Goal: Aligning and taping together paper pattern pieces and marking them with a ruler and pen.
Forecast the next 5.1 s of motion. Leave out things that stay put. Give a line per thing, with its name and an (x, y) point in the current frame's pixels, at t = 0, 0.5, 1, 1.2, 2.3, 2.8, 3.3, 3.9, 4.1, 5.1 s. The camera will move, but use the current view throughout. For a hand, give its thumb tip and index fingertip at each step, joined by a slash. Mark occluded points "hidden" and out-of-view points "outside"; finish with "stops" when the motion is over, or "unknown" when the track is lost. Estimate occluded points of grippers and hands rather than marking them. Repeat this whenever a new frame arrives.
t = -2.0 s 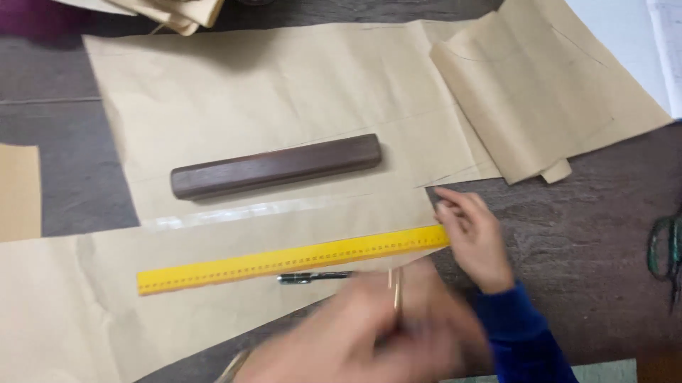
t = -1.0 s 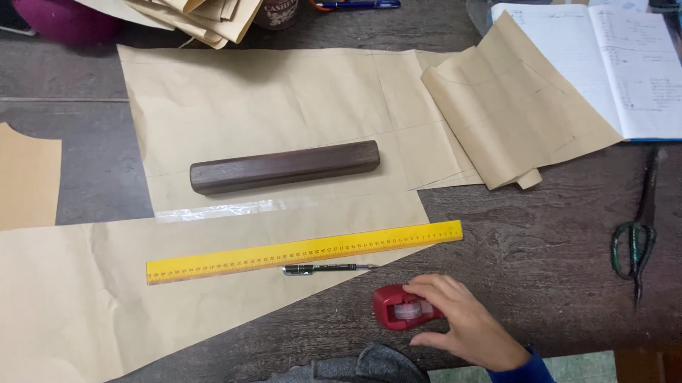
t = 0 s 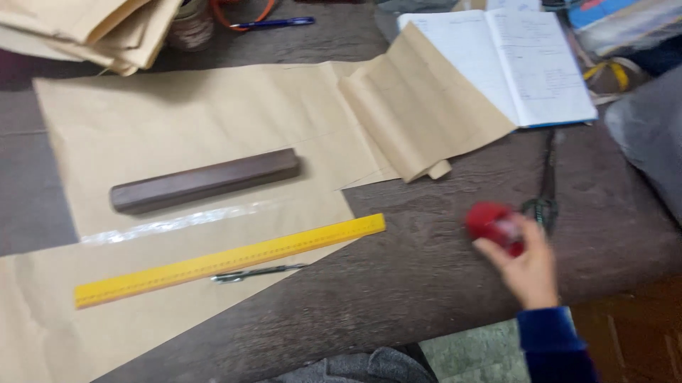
red tape dispenser: (497, 229) (588, 206) (596, 213) stops
black pen: (257, 272) (257, 272) (256, 280) (258, 283) (261, 227) (259, 236) (243, 222) (257, 185) (283, 166) (384, 262)
dark wooden block weight: (206, 181) (206, 181) (206, 181) (206, 181) (206, 181) (206, 181) (206, 197) (241, 182) (270, 165) (277, 161)
long taped brown paper pattern: (317, 149) (317, 149) (317, 149) (317, 149) (306, 149) (303, 161) (312, 170) (322, 171) stops
right hand: (481, 246)/(508, 221) (569, 205)/(599, 203) (544, 176)/(559, 163) (466, 167)/(467, 158) (588, 140)/(596, 140) (651, 187)/(640, 169) (599, 236)/(640, 187) (374, 223)/(358, 205) (416, 222)/(400, 206) (377, 277)/(370, 269)

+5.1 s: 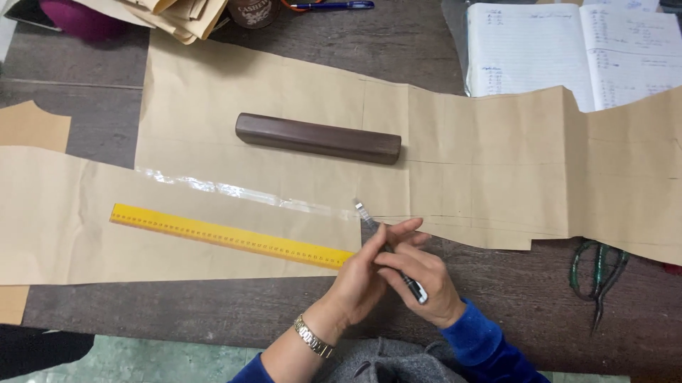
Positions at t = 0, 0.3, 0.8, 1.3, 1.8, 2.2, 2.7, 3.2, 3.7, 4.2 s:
yellow ruler: (247, 238) (251, 240) (252, 238) (288, 194) (331, 201) (324, 200) (318, 200) (327, 202) (329, 201) (330, 123)
black pen: (392, 255) (487, 224) (513, 226) (521, 215) (487, 224) (477, 226) (490, 236) (500, 237) (500, 239) (409, 238)
left hand: (383, 225)/(420, 225) (301, 258)/(301, 229) (273, 247)/(278, 237) (338, 199)/(343, 182) (261, 204)/(259, 178) (216, 218)/(220, 194) (215, 208)/(229, 190) (216, 206)/(229, 195) (269, 215)/(268, 188) (259, 212)/(249, 214)
right hand: (382, 269)/(377, 259) (468, 236)/(460, 229) (496, 230)/(485, 227) (489, 221)/(486, 214) (448, 229)/(454, 214) (441, 227)/(458, 205) (462, 233)/(467, 215) (474, 241)/(470, 226) (471, 236)/(469, 230) (375, 240)/(382, 229)

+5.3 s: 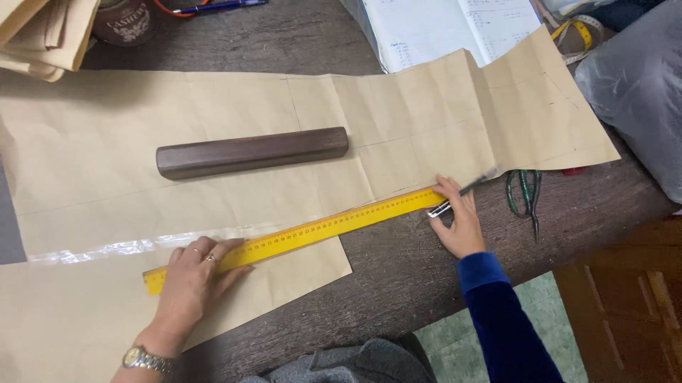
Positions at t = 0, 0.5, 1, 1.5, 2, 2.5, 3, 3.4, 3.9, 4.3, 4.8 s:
yellow ruler: (298, 236) (311, 234) stops
black pen: (462, 193) (477, 202) stops
left hand: (247, 270)/(242, 239) (254, 264)/(247, 237) (184, 279)/(196, 262) stops
right hand: (431, 215)/(431, 189) (436, 212)/(443, 192) (428, 212)/(445, 197) stops

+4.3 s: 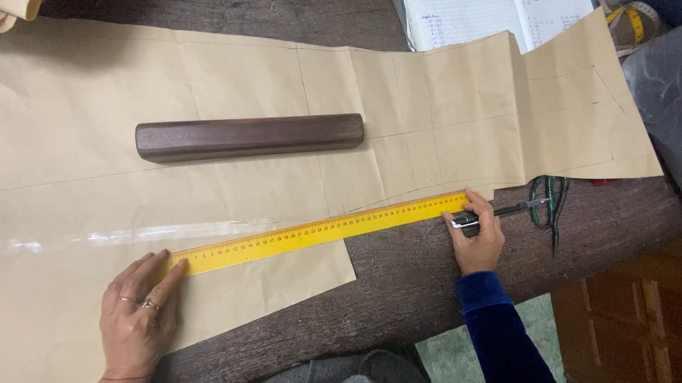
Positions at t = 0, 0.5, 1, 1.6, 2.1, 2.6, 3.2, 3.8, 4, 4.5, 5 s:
left hand: (167, 277)/(181, 263) (167, 276)/(181, 262) (168, 276)/(182, 262) (167, 274)/(181, 262) (167, 275)/(182, 262) (167, 276)/(181, 262) (167, 275)/(181, 263) (196, 280)/(183, 260) (217, 286)/(184, 260) (251, 308)/(237, 250) (263, 312)/(256, 246)
right hand: (446, 214)/(464, 206) (445, 215)/(464, 205) (446, 215)/(464, 205) (446, 214)/(465, 205) (445, 214)/(463, 205) (446, 214)/(465, 206) (446, 214)/(465, 201) (445, 214)/(463, 206) (445, 214)/(463, 205) (445, 214)/(464, 206) (469, 208)/(474, 204)

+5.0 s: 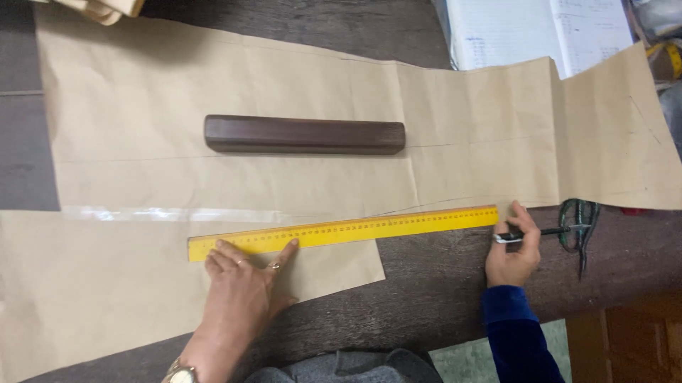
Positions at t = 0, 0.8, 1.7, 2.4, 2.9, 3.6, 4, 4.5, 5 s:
yellow ruler: (347, 231) (358, 231) (350, 231) (345, 233) (328, 238) (259, 254) (201, 255) stops
black pen: (536, 234) (213, 222) (300, 214) (463, 200) (481, 214) (443, 219) (396, 237) (390, 223) (398, 218)
left hand: (298, 301)/(296, 238) (291, 289)/(272, 256) (291, 293)/(286, 244) (263, 274)/(294, 239) (206, 276)/(236, 252) (85, 306)/(101, 269) (65, 298)/(52, 270) (79, 277)/(43, 253) (84, 276)/(43, 257)
right hand: (503, 223)/(508, 219) (198, 227)/(193, 225) (290, 218)/(282, 214) (452, 201)/(448, 202) (469, 217)/(463, 207) (431, 229)/(427, 214) (368, 262)/(378, 239) (365, 246)/(374, 223) (367, 240)/(378, 221)

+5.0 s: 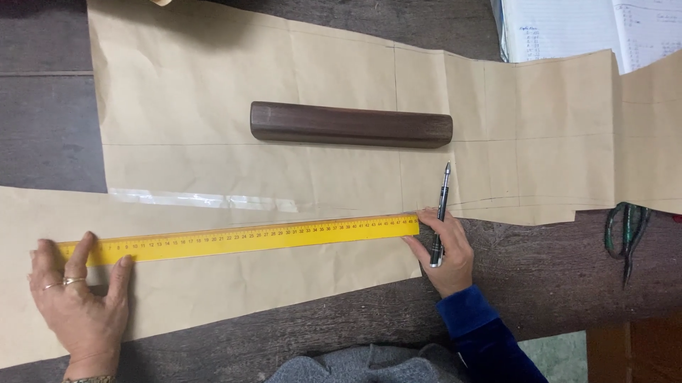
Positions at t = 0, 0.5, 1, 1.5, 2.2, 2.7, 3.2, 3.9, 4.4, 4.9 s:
left hand: (126, 259)/(90, 238) (122, 256)/(88, 236) (122, 256)/(88, 235) (121, 256)/(65, 240) (120, 256)/(67, 239) (119, 257)/(67, 239) (120, 256)/(67, 240) (124, 254)/(69, 239) (136, 249)/(104, 248) (212, 245)/(100, 235)

